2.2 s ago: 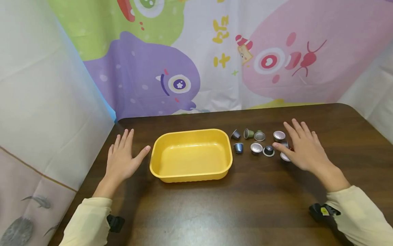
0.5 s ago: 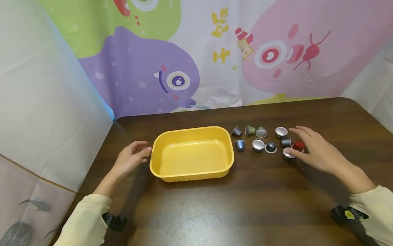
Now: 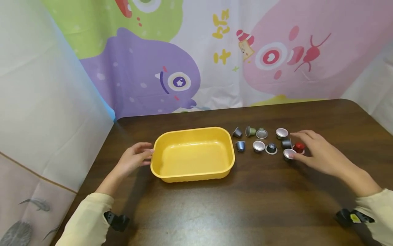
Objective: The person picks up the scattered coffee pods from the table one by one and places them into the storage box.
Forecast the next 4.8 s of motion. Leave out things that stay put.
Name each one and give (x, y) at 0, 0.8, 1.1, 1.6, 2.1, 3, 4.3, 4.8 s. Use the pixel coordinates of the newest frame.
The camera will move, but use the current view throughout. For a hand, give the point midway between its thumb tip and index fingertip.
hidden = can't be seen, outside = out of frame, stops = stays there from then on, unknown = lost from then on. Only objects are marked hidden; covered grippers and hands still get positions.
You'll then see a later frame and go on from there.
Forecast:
yellow plastic storage box: (193, 154) (193, 154) (193, 154) (193, 154) (192, 155) (195, 160) stops
silver-topped coffee pod: (289, 154) (289, 154) (289, 154) (289, 154) (290, 154) (290, 154) (283, 149) (274, 144)
left hand: (154, 146) (155, 150) (155, 151) (155, 153) (156, 153) (157, 157) stops
right hand: (283, 145) (278, 147) (278, 148) (278, 150) (278, 152) (277, 154) (271, 150) (264, 145)

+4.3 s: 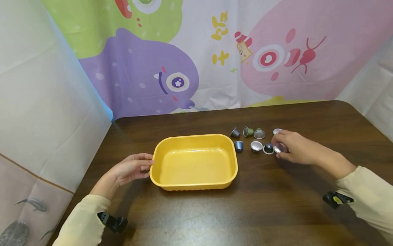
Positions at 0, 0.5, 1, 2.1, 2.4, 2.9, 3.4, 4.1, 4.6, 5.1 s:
silver-topped coffee pod: (280, 148) (272, 143) (262, 142) (230, 142) (220, 142) (204, 143) (190, 145) (174, 151) (170, 155) (169, 157)
right hand: (269, 150) (261, 145) (252, 145) (224, 144) (216, 144) (201, 146) (188, 147) (173, 152) (170, 155) (169, 157)

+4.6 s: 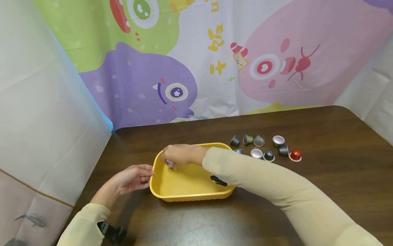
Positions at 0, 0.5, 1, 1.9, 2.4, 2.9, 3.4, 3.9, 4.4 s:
right hand: (170, 164) (169, 166) (169, 165) (200, 151) (216, 145) (233, 147) (247, 149) (248, 152) (248, 154)

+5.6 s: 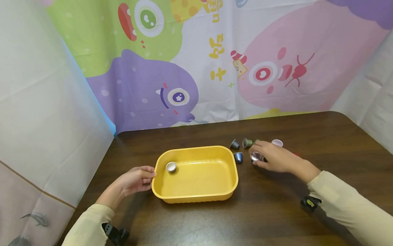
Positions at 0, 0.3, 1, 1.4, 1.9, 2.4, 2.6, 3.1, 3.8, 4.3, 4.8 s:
silver-topped coffee pod: (256, 156) (254, 156) (249, 150) (243, 148) (237, 146) (230, 146) (226, 145) (213, 147) (195, 153) (190, 157) (185, 159)
right hand: (247, 157) (246, 157) (242, 152) (237, 149) (230, 147) (224, 147) (219, 147) (208, 149) (193, 154) (188, 158) (184, 159)

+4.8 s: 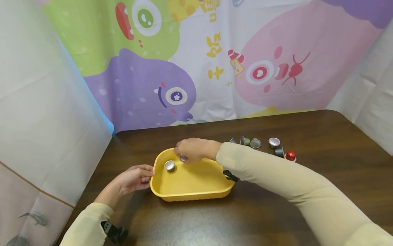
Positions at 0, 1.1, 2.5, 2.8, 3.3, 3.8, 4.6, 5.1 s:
silver-topped coffee pod: (184, 158) (179, 164) stops
right hand: (182, 157) (178, 163) (206, 151) (215, 149) (230, 147) (246, 150) (255, 156) (256, 156)

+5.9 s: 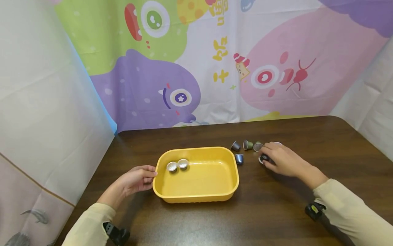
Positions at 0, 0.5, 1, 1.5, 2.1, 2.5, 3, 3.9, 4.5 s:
black coffee pod: (264, 159) (258, 154) (250, 150) (245, 146) (236, 143) (228, 144) (221, 148) (205, 153) (190, 158)
right hand: (256, 156) (251, 153) (244, 150) (239, 146) (231, 143) (222, 144) (215, 148) (199, 153) (188, 158)

